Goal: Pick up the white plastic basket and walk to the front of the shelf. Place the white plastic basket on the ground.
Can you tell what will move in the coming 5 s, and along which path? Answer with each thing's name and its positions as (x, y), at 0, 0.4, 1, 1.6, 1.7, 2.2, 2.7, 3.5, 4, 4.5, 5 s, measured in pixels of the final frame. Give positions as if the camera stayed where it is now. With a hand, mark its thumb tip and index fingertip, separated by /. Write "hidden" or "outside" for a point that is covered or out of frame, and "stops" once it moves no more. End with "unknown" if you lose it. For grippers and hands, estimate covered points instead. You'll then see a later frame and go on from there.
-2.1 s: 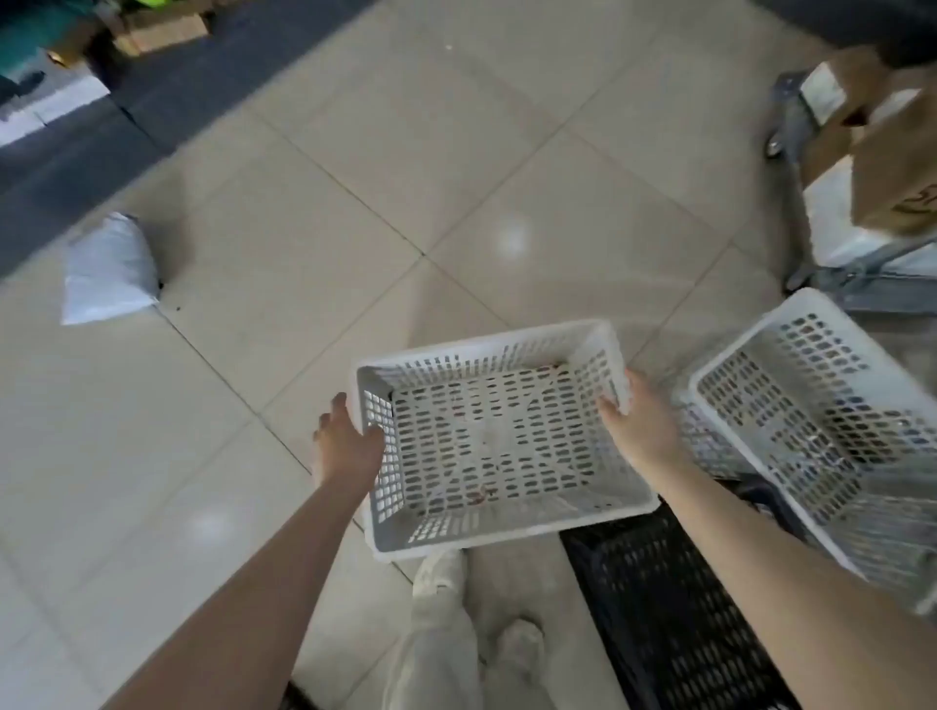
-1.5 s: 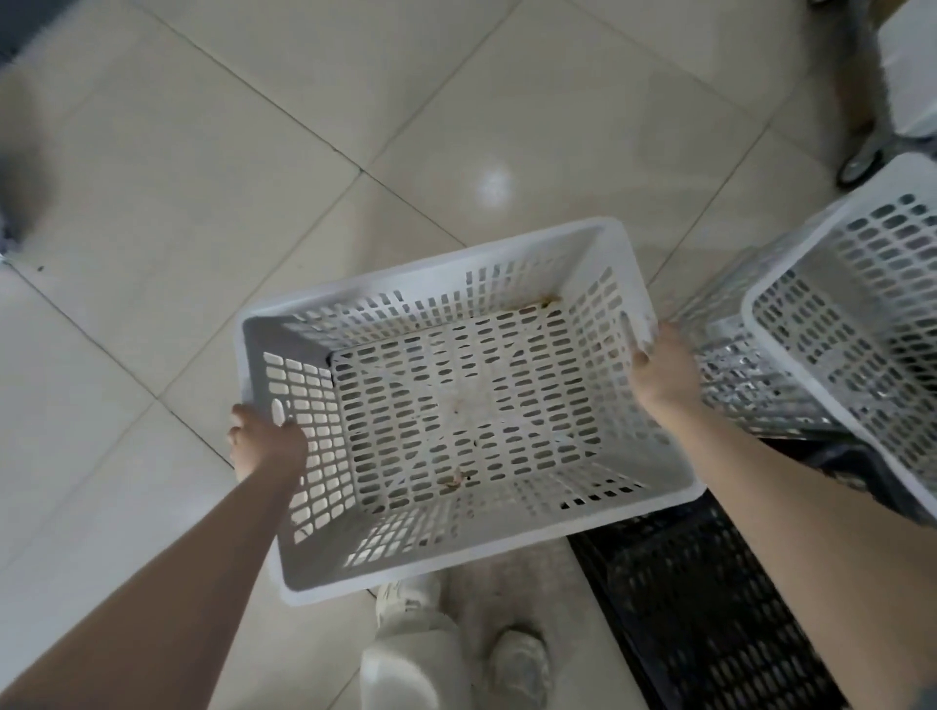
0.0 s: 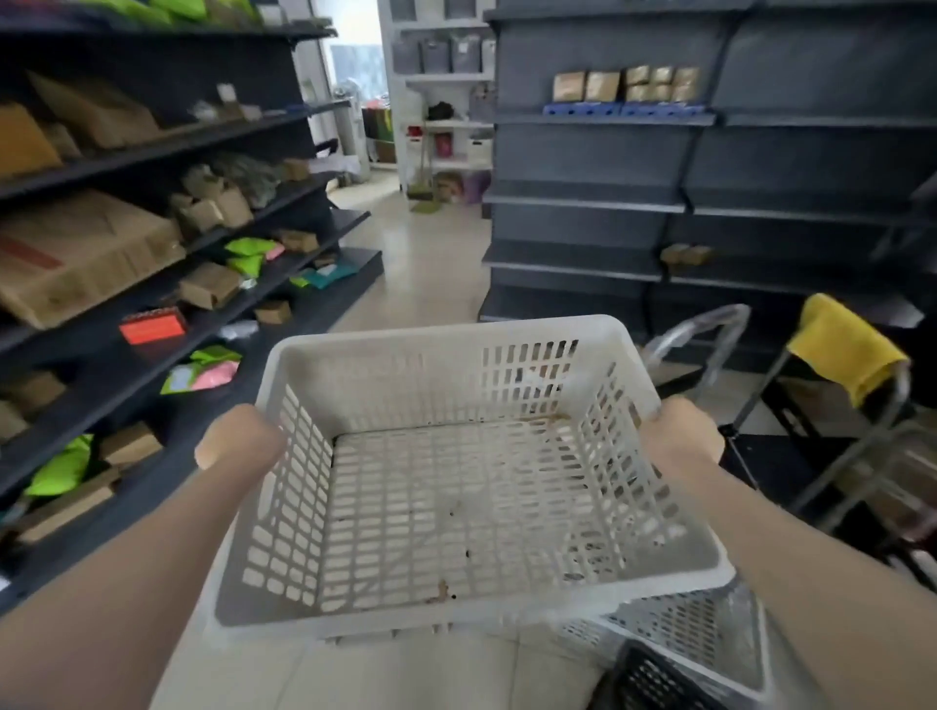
white plastic basket with stained bottom: (461, 483) (674, 493) hidden hidden hidden hidden hidden hidden hidden hidden hidden
left hand: (261, 432)/(246, 428) (455, 311)/(441, 313) outside unknown
right hand: (658, 419)/(663, 425) outside unknown

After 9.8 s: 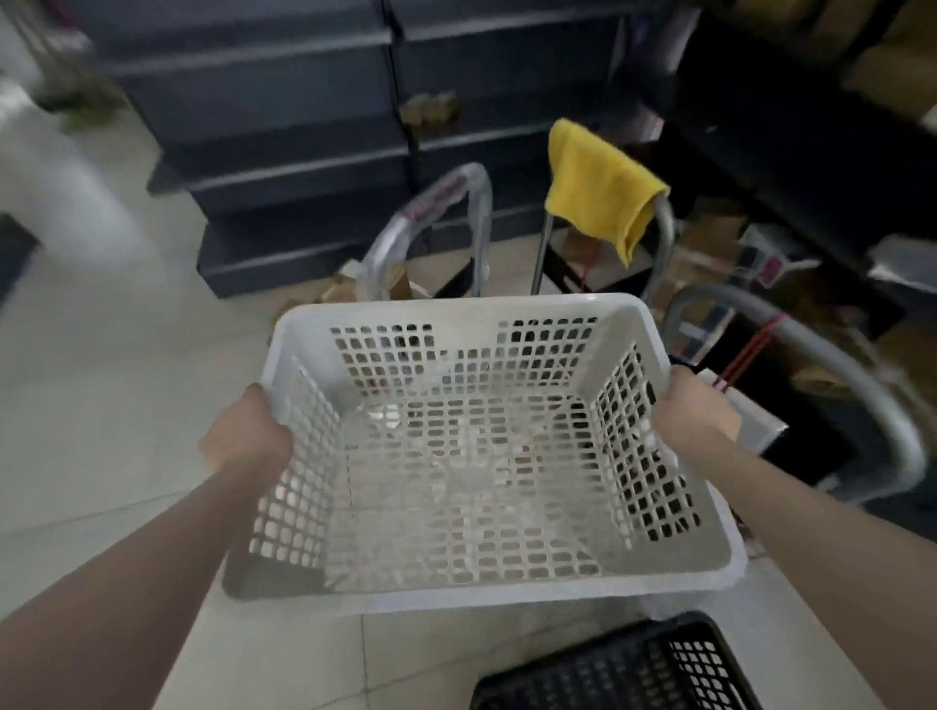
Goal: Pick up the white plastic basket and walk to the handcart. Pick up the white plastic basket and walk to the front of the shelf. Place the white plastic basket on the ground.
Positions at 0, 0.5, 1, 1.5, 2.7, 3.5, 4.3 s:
white plastic basket with star-ribbed bottom: (476, 457) (876, 426) hidden hidden hidden hidden hidden
left hand: (263, 429)/(258, 405) outside unknown
right hand: (674, 398)/(671, 386) outside unknown

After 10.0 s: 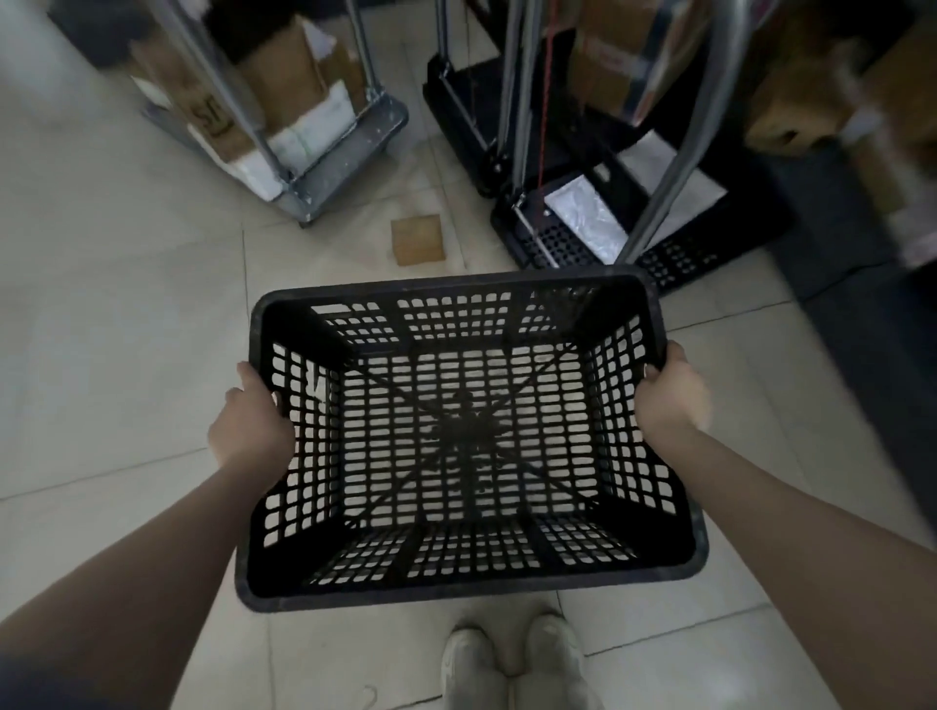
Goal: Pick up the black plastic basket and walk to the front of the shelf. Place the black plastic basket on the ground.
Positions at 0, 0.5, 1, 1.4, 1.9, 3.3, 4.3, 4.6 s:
black plastic basket with diagonal ribs: (468, 435) (712, 152) hidden hidden hidden hidden hidden hidden
left hand: (266, 410)/(244, 377) outside unknown

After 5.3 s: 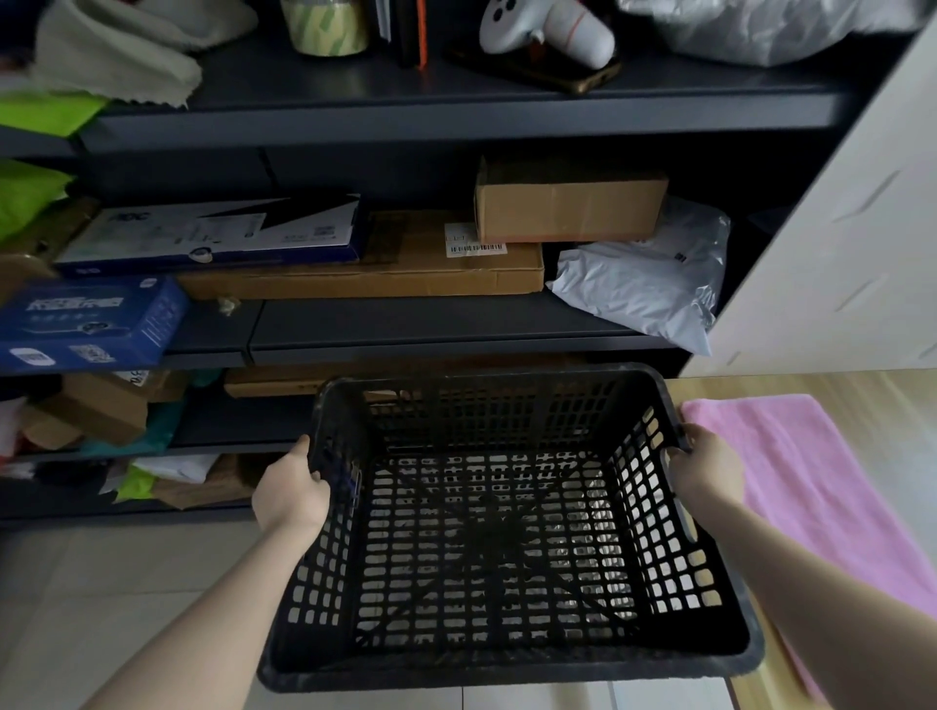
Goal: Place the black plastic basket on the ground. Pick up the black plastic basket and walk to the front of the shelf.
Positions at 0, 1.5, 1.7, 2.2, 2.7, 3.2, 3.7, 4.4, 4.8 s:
black plastic basket with diagonal ribs: (498, 530) outside hidden hidden hidden hidden hidden hidden hidden

